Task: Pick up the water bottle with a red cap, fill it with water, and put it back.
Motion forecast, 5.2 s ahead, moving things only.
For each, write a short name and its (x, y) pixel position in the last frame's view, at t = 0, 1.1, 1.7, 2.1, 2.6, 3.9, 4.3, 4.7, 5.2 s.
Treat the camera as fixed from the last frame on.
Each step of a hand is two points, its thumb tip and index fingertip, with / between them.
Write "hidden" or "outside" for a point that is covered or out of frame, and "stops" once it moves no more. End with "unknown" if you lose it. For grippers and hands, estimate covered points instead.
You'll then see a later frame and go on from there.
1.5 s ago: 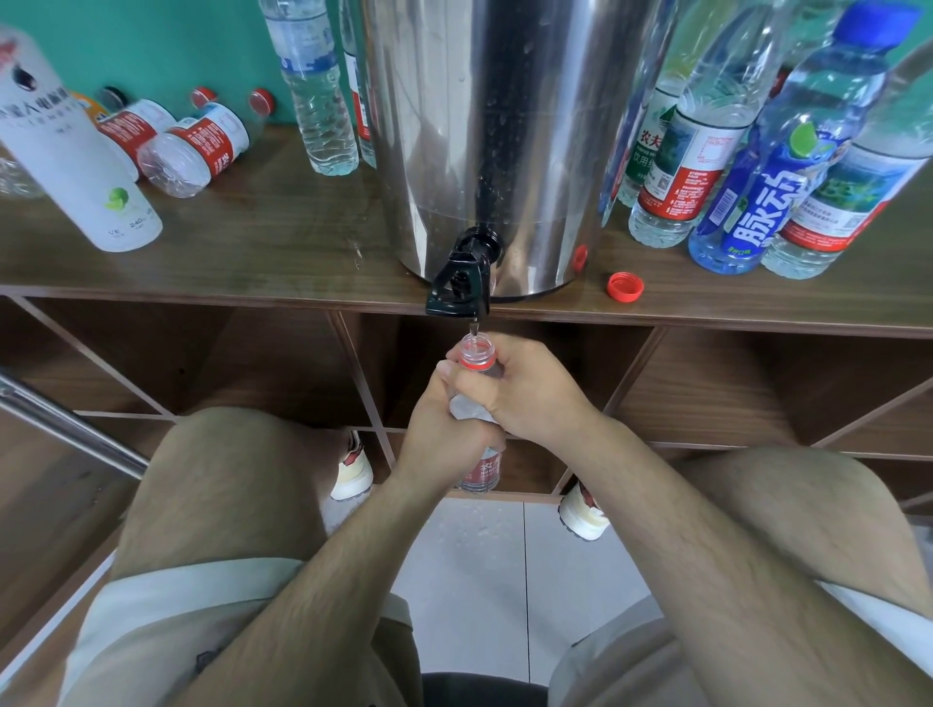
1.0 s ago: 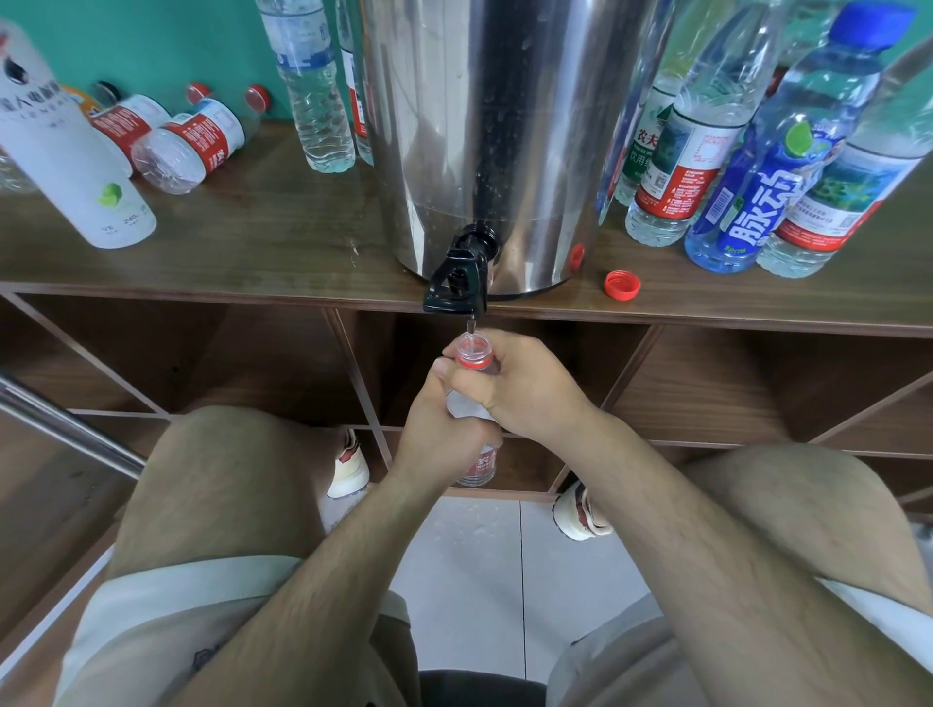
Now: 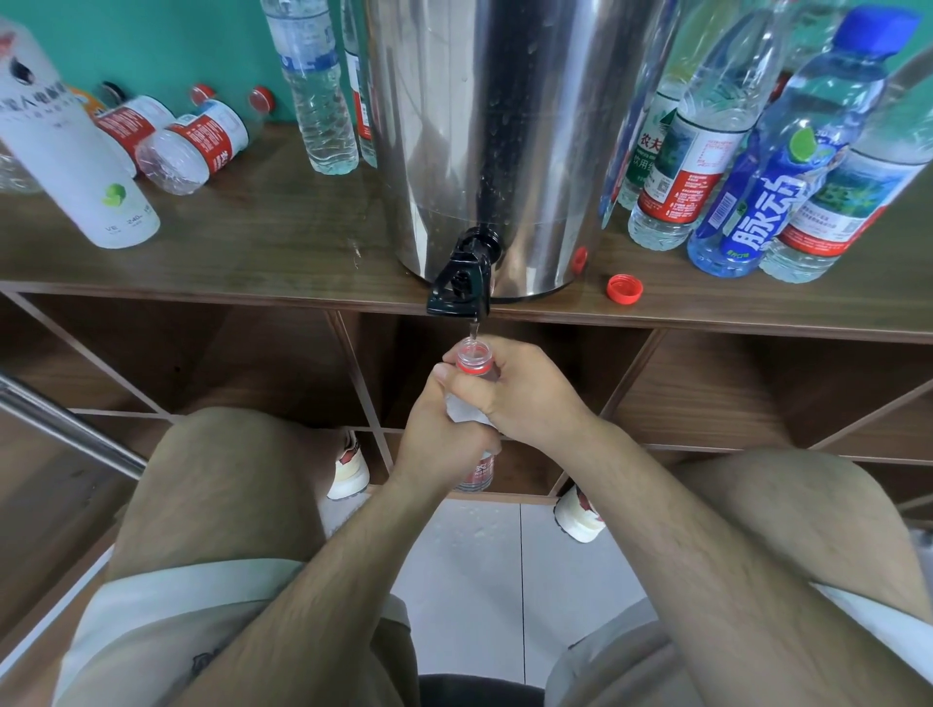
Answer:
black dispenser tap lever: (458, 289) (458, 289) (458, 289) (458, 289) (458, 289) (458, 289) (458, 289) (458, 289) (480, 288)
left hand: (495, 419)/(485, 381) (492, 427)/(485, 387) (492, 423)/(487, 390) (494, 428)/(485, 386) (498, 432)/(487, 382) (514, 425)/(486, 373) (507, 408)/(486, 363) (506, 406)/(474, 372) (512, 408)/(477, 359)
right hand: (439, 365)/(446, 374) (440, 365)/(445, 372) (439, 366)/(446, 374) (440, 364)/(445, 374) (439, 366)/(447, 371) (441, 366)/(446, 370) (436, 363)/(448, 363) (509, 315)/(529, 267) (492, 308)/(471, 282)

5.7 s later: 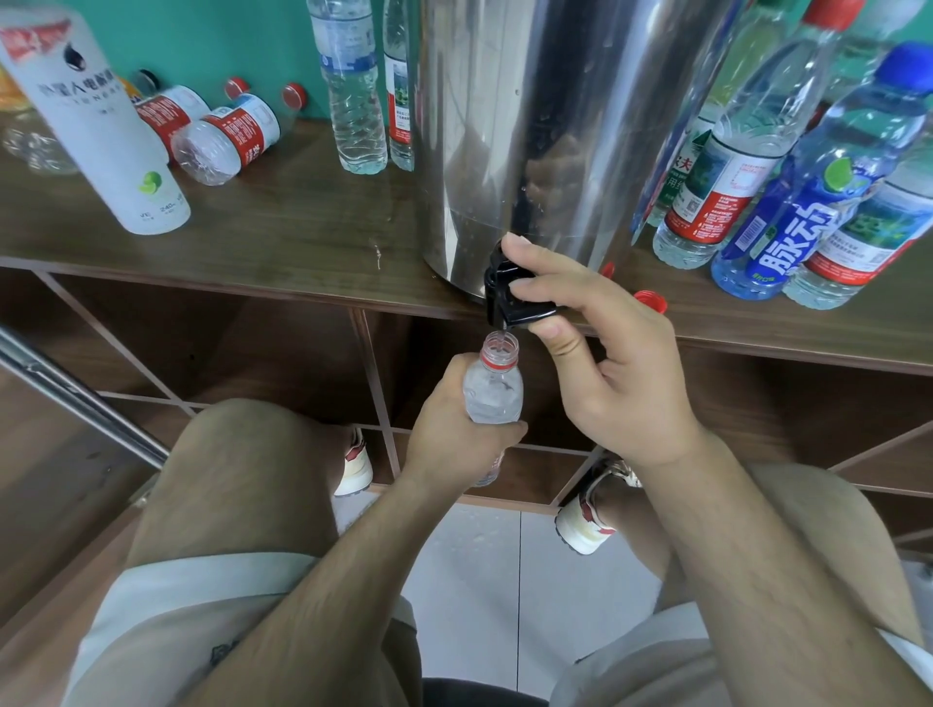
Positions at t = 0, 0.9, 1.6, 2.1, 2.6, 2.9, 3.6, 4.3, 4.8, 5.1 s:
clear water bottle with red label: (491, 410) (488, 411) (487, 410) (488, 410) (488, 411) (487, 411) (496, 428) (502, 461) (535, 483) (526, 451)
red bottle cap: (650, 302) (650, 302) (650, 302) (650, 302) (650, 302) (656, 304) (539, 371) (554, 394) (587, 396) (489, 247)
black dispenser tap lever: (522, 296) (520, 296) (520, 295) (517, 272) (505, 229) stops
left hand: (526, 419)/(493, 368) (524, 419)/(487, 368) (525, 420)/(489, 365) (524, 423)/(490, 366) (524, 422)/(491, 366) (526, 422)/(490, 366) (521, 450)/(508, 393) (534, 486)/(536, 421) (587, 519)/(575, 439) (576, 473)/(529, 400)
right hand: (539, 306)/(517, 282) (538, 304)/(514, 278) (538, 302)/(514, 277) (541, 263)/(514, 246) (616, 285)/(636, 260) (636, 304)/(672, 280) (537, 384)/(524, 352) (523, 375)/(552, 393) (557, 359)/(624, 417) (558, 306)/(618, 381)

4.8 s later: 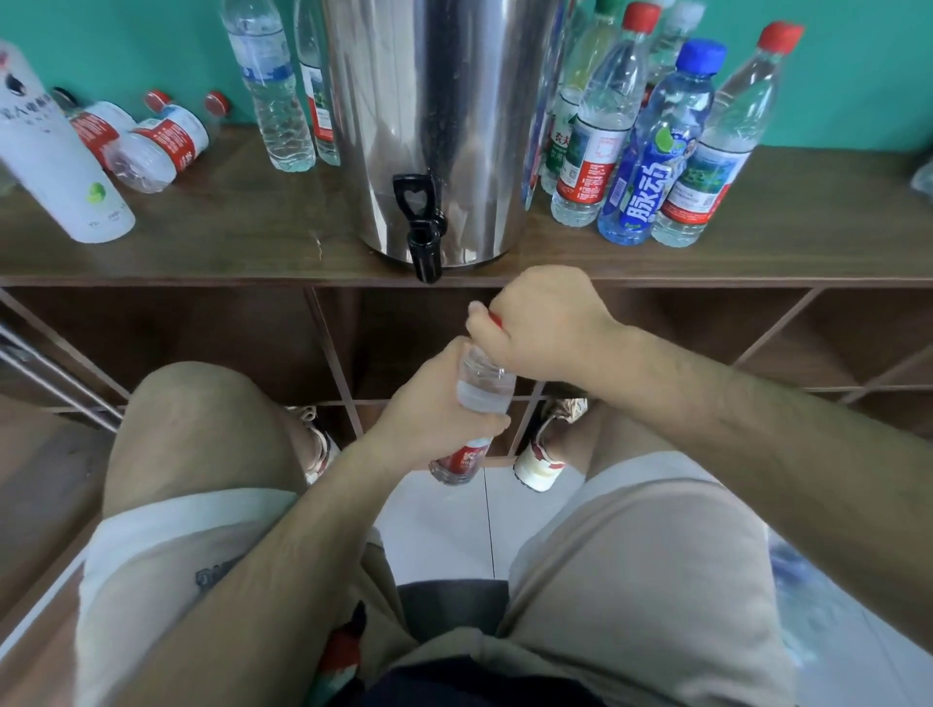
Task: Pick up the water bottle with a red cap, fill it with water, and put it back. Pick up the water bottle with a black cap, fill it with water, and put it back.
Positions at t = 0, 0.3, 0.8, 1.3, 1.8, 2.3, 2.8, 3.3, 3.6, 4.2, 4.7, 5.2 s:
clear water bottle with red label: (475, 408) (464, 383) (254, 156) (263, 126) (267, 97) (269, 112) stops
red bottle cap: (494, 319) (394, 203) outside outside outside stops
white-labeled bottle with lime picture: (54, 156) (54, 156) (54, 156) (54, 156) (54, 156) (54, 156) (78, 147) (271, 259) (374, 347) (432, 441) (440, 436) (423, 400)
black bottle cap: outside outside outside outside outside outside outside (203, 120) (344, 251) (447, 391) (471, 407) (453, 353)
left hand: (513, 420)/(498, 363) (500, 386)/(458, 336) (287, 120)/(230, 67) (266, 92)/(221, 67) (270, 83)/(238, 66) (38, 61)/outside (74, 85)/outside (278, 202)/(229, 171) (401, 323)/(357, 287) (470, 446)/(450, 404) (479, 460)/(452, 411) (456, 414)/(441, 367)
right hand: (472, 298)/(527, 336) (464, 254)/(514, 304) (282, 185)/(288, 120) (248, 170)/(284, 124) (253, 135)/(284, 90) (85, 151)/(75, 61) (48, 74)/(35, 75) (250, 277)/(286, 202) (383, 381)/(390, 311) (460, 385)/(480, 433) (453, 384)/(487, 433) (426, 351)/(465, 352)

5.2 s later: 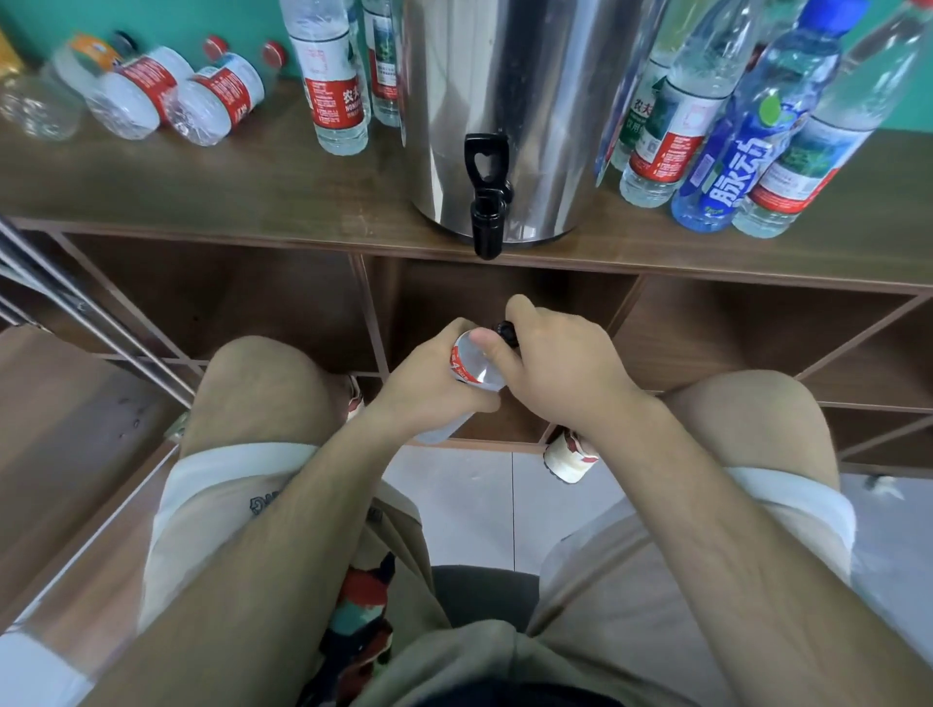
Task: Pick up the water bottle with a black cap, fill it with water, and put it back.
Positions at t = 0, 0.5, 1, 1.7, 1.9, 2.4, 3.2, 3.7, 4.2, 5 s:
white-labeled bottle with lime picture: (464, 379) (460, 356) (464, 359) (474, 316) (475, 314) (474, 307) (476, 307) (482, 321) stops
black bottle cap: (506, 334) (498, 317) (535, 277) (600, 232) stops
left hand: (501, 398)/(489, 347) (492, 384)/(482, 337) (493, 375)/(476, 332) (511, 324)/(478, 285) (519, 319)/(483, 280) (517, 319)/(483, 272) (504, 320)/(477, 277) (509, 333)/(477, 292) stops
right hand: (477, 329)/(517, 333) (484, 326)/(497, 283) (535, 292)/(529, 264) (615, 221)/(624, 201) (540, 205)/(543, 158) (515, 215)/(464, 191) (463, 285)/(477, 257) (462, 296)/(468, 279) stops

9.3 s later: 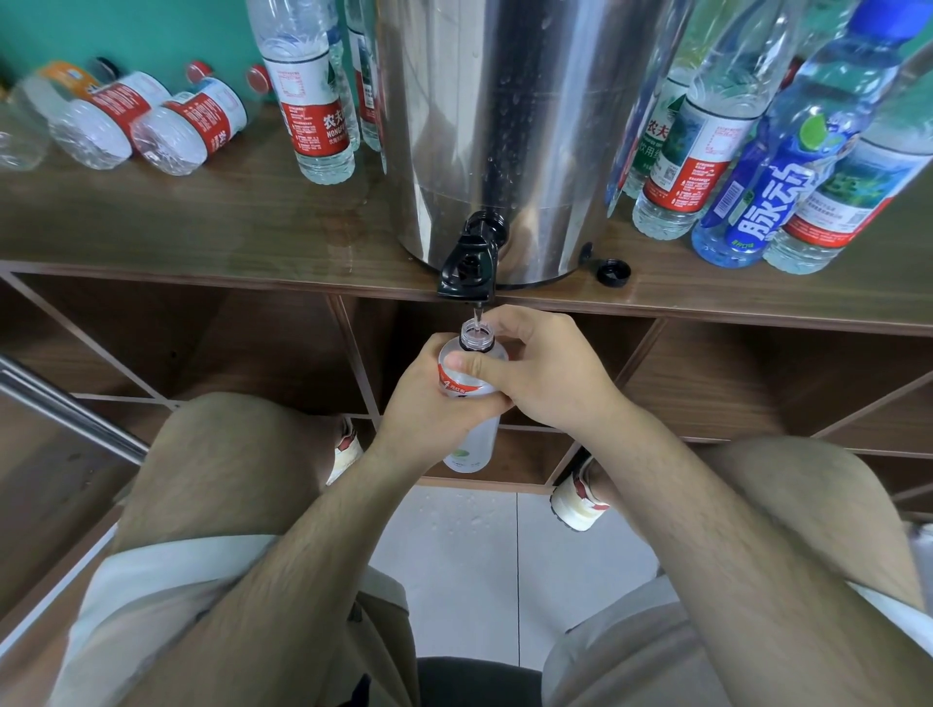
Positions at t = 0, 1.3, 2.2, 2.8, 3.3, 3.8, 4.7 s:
right hand: (454, 353)/(462, 331) (452, 355)/(459, 335) (459, 388)/(465, 340) stops

